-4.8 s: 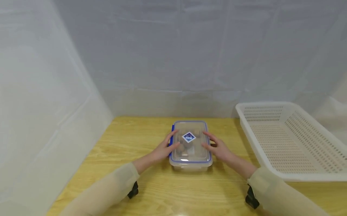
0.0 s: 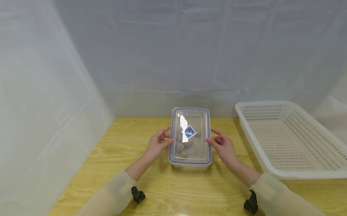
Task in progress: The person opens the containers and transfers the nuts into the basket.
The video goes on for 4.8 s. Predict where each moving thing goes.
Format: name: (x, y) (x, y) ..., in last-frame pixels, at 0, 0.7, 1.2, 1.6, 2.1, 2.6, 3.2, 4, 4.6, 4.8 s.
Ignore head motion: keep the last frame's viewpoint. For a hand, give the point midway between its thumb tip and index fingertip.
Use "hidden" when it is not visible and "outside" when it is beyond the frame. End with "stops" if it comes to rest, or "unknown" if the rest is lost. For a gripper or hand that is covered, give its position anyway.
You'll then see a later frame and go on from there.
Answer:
clear plastic lid with blue seal: (190, 136) (190, 126) (190, 124) (191, 125) (191, 129) (190, 134) (190, 136) (191, 135) (186, 137) (182, 137)
left hand: (167, 132) (167, 127) (166, 128) (166, 128) (165, 128) (164, 130) (165, 131) (164, 129) (163, 132) (159, 133)

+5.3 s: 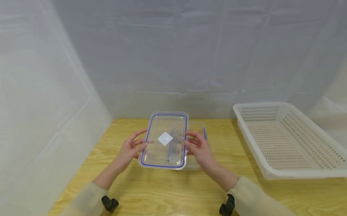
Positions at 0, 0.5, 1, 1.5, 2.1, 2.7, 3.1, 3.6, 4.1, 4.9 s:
clear plastic lid with blue seal: (165, 140) (150, 140) (136, 145) (128, 151) (129, 158) (129, 161) stops
left hand: (144, 136) (130, 137) (119, 143) (111, 148) (114, 157) (114, 160) (114, 160) (109, 154) (110, 141) (153, 130)
right hand: (180, 137) (165, 137) (150, 141) (141, 147) (142, 153) (142, 157) (142, 156) (136, 154) (150, 142) (182, 136)

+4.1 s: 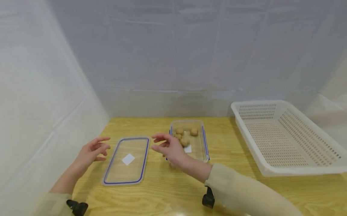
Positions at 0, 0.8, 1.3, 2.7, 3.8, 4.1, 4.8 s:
brown walnut: (175, 160) (175, 160) (175, 160) (175, 160) (175, 160) (177, 158) (184, 150)
left hand: (108, 141) (152, 129) (165, 136) (166, 137) unknown
right hand: (148, 141) (181, 135) (181, 141) (173, 157) (171, 158) (172, 157) (179, 149)

